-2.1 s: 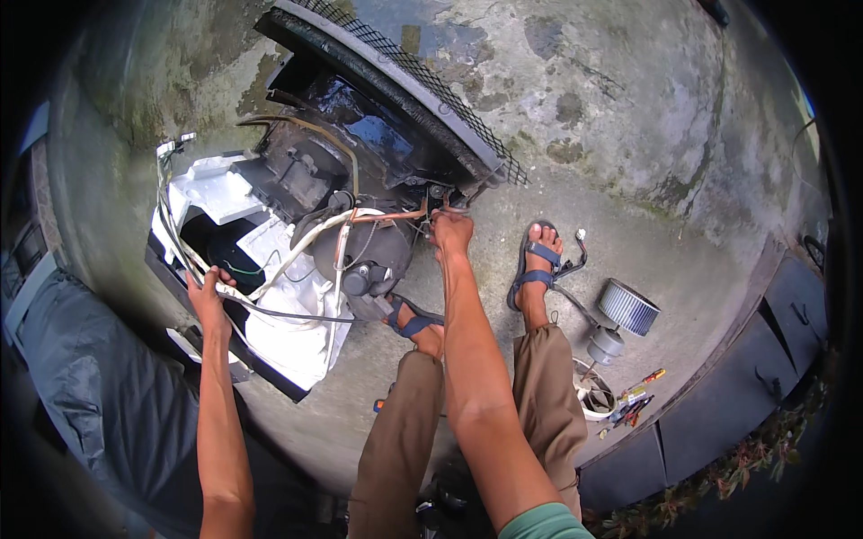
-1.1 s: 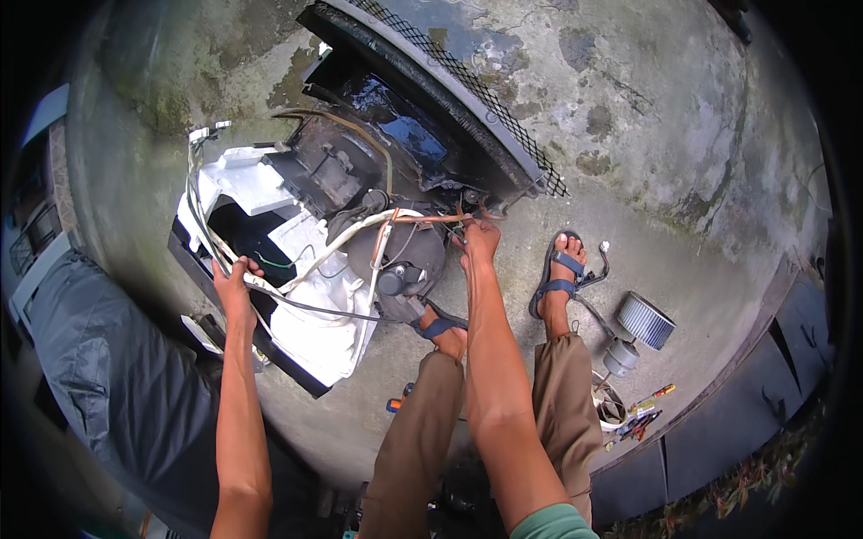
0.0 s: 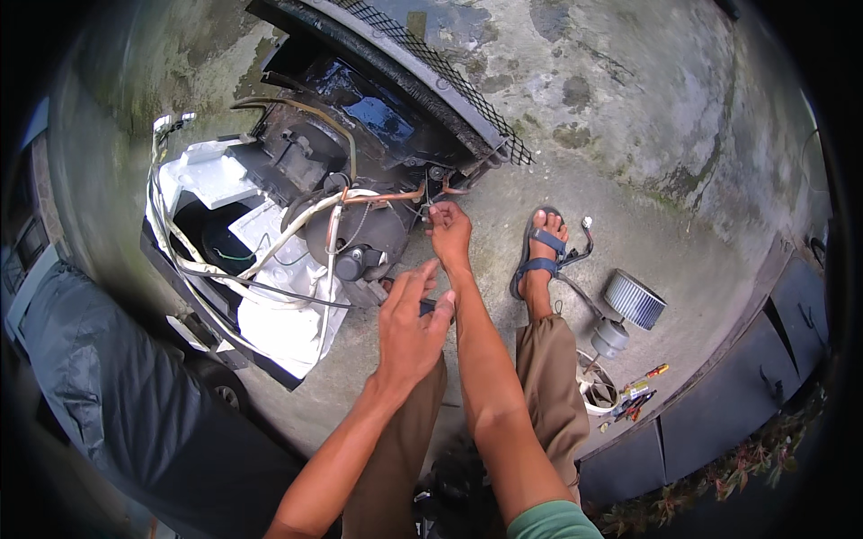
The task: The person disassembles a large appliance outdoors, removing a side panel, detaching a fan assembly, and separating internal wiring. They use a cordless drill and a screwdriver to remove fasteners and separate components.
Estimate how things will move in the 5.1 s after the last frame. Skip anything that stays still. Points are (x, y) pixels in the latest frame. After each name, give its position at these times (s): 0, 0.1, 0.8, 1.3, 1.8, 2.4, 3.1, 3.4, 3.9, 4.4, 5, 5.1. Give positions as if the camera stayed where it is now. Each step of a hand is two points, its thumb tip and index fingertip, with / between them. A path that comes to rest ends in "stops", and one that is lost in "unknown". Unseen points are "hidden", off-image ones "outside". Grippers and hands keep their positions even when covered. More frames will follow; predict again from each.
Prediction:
left hand: (435, 292)/(421, 260) (448, 268)/(429, 245) (429, 215)/(416, 201) (427, 218)/(421, 203) (428, 220)/(423, 203) (430, 215)/(426, 204) (430, 215)/(427, 204) (435, 208)/(427, 196) (436, 219)/(421, 201) (416, 252)/(415, 246) (427, 349)/(415, 332) (396, 339)/(381, 323)
right hand: (432, 207)/(432, 207) (431, 203)/(434, 202) (436, 209)/(436, 211) (435, 204)/(436, 205) (440, 206)/(440, 201) (431, 202)/(434, 198) (430, 201)/(433, 201) (436, 201)/(438, 200) (444, 204)/(446, 203) (431, 200)/(436, 197) (445, 236)/(449, 227) (424, 250)/(427, 238)

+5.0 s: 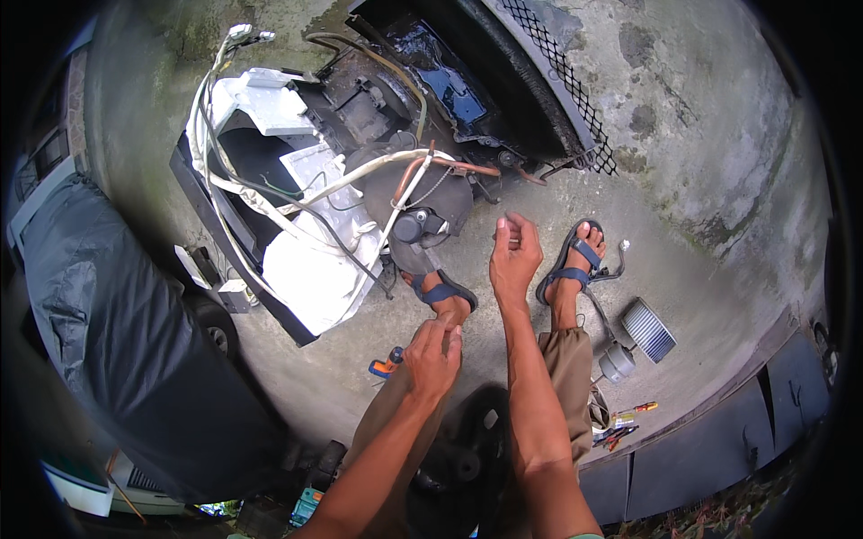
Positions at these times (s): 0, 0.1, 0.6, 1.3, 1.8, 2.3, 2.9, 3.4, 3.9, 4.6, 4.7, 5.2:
white wiring harness with plastic connectors: (270, 209) (270, 209) (276, 207) (282, 206) (282, 200) (279, 200) (285, 199) (272, 198) (265, 195) stops
left hand: (453, 331)/(445, 312) (431, 314)/(421, 295) (406, 217)/(402, 194) (409, 206)/(417, 193) (416, 205)/(424, 200) (415, 203)/(428, 202) (416, 201)/(431, 199) (392, 253)/(391, 240) (398, 247)/(394, 242) (399, 236)/(396, 240) (397, 242)/(393, 244) (331, 328)/(325, 318)
right hand: (499, 223)/(503, 214) (483, 230)/(486, 219) (424, 210)/(428, 202) (429, 207)/(437, 200) (435, 210)/(442, 201) (429, 211)/(433, 205) (428, 215)/(429, 206) (425, 211)/(432, 208) (427, 208)/(438, 209) (425, 203)/(435, 192) (426, 202)/(434, 191) (427, 202)/(431, 184)

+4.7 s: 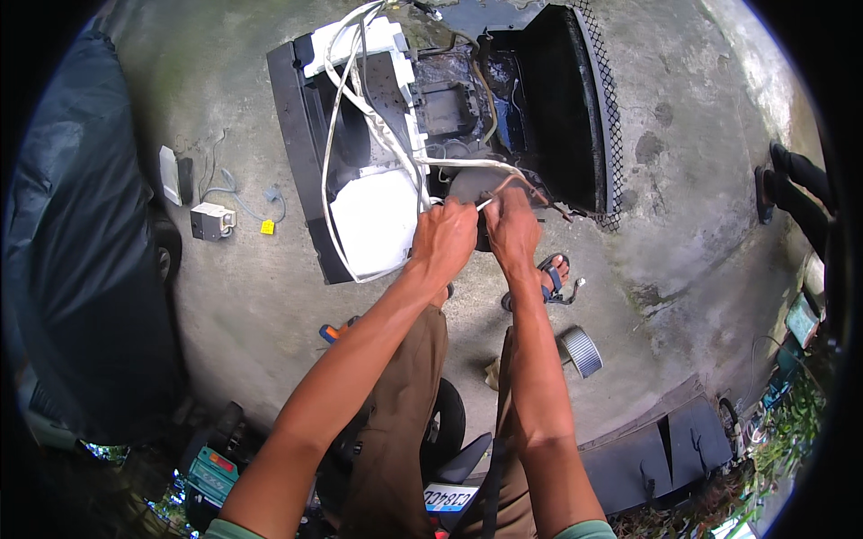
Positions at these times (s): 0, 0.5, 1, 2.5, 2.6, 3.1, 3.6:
white wiring harness with plastic connectors: (390, 139) (388, 141) (386, 149) (361, 245) (366, 251) (417, 255) (439, 268)
left hand: (468, 221)/(461, 221) (396, 271)/(388, 261) (375, 76)/(331, 38) (343, 274)/(343, 232) (349, 279)/(357, 238) (390, 283)/(417, 253) (397, 317)/(425, 297)
right hand: (492, 201)/(500, 196) (503, 202)/(512, 193) (397, 189)/(402, 171) (377, 280)/(374, 260) (384, 280)/(381, 264) (432, 291)/(436, 275) (439, 309)/(442, 294)

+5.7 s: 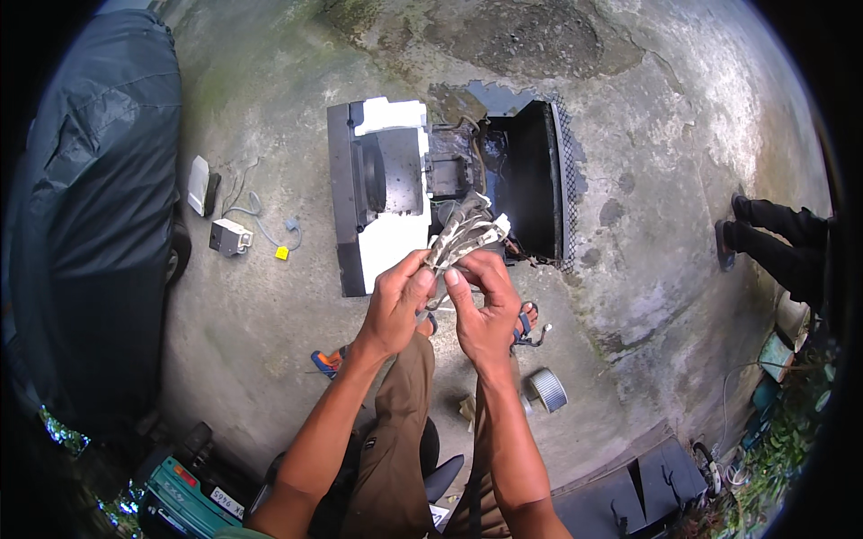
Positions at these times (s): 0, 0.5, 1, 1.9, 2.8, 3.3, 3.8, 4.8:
white wiring harness with plastic connectors: (449, 251) (449, 236) (448, 241) (437, 241) (441, 255) (444, 269) (439, 281) (462, 295)
left hand: (432, 268)/(441, 262) (442, 269)/(438, 229) (433, 272)/(436, 241) (431, 265)/(420, 246) (427, 274)/(423, 251) (425, 288)/(428, 266) (424, 304)/(429, 278) (456, 319)/(454, 302)
right hand: (450, 275)/(459, 260) (455, 257)/(459, 249) (475, 234)/(484, 227) (454, 249)/(465, 237) (455, 272)/(452, 261) (476, 267)/(453, 264) (445, 294)/(438, 275) (493, 314)/(488, 287)

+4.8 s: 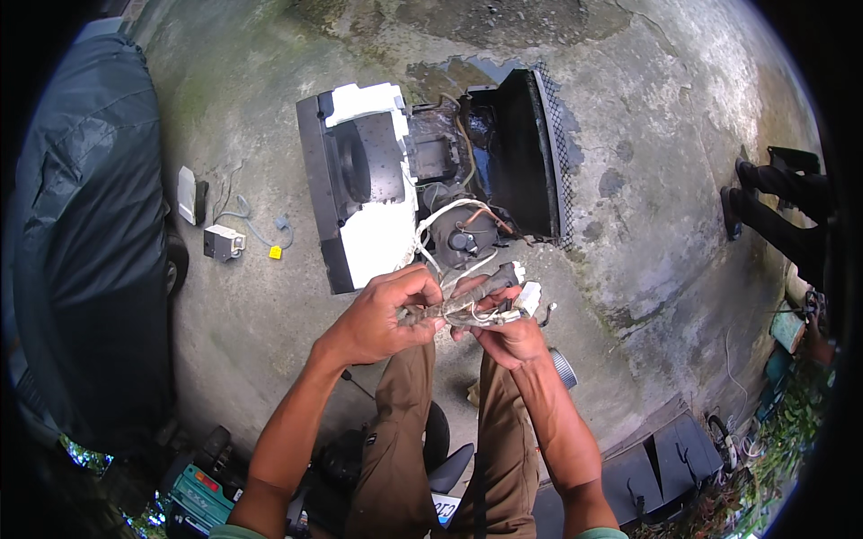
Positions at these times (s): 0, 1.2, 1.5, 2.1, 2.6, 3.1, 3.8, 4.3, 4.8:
white wiring harness with plastic connectors: (442, 296) (456, 296) (458, 286) (462, 291) (462, 312) (456, 314) (447, 321) (449, 322) (458, 300)
left hand: (437, 323)/(434, 304) (463, 331)/(454, 315) (481, 334)/(477, 312) (470, 343)/(472, 319) (453, 342)/(446, 317) (465, 342)/(453, 314) (432, 341)/(426, 326) (445, 343)/(434, 330) (457, 295)/(465, 291)
right hand: (478, 315)/(472, 284) (509, 325)/(515, 302) (500, 342)/(503, 321) (501, 346)/(503, 325) (488, 349)/(492, 329) (476, 348)/(487, 330) (468, 359)/(479, 333) (480, 358)/(468, 341) (458, 326)/(473, 309)

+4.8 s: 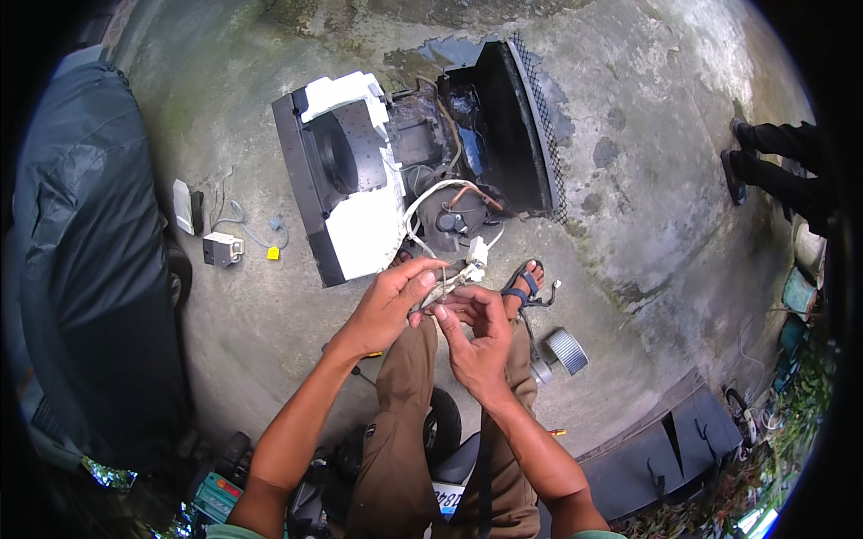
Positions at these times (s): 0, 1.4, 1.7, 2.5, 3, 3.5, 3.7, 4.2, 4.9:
white wiring harness with plastic connectors: (440, 280) (446, 271) (446, 270) (433, 272) (414, 280) (419, 301) (404, 299) (401, 312) (411, 281)
left hand: (435, 274)/(447, 271) (444, 272)/(451, 283) (444, 279)/(445, 274) (438, 312)/(452, 294) (426, 324)/(442, 312) (403, 325)/(410, 312) (376, 299)/(387, 285) (342, 318)/(351, 310) (380, 363)/(384, 370)
right hand: (442, 308)/(456, 288) (454, 300)/(463, 295) (460, 295)/(468, 285) (482, 279)/(491, 279) (469, 293)/(475, 300) (457, 313)/(443, 319) (465, 315)/(451, 317) (444, 353)/(450, 347) (392, 289)/(398, 301)

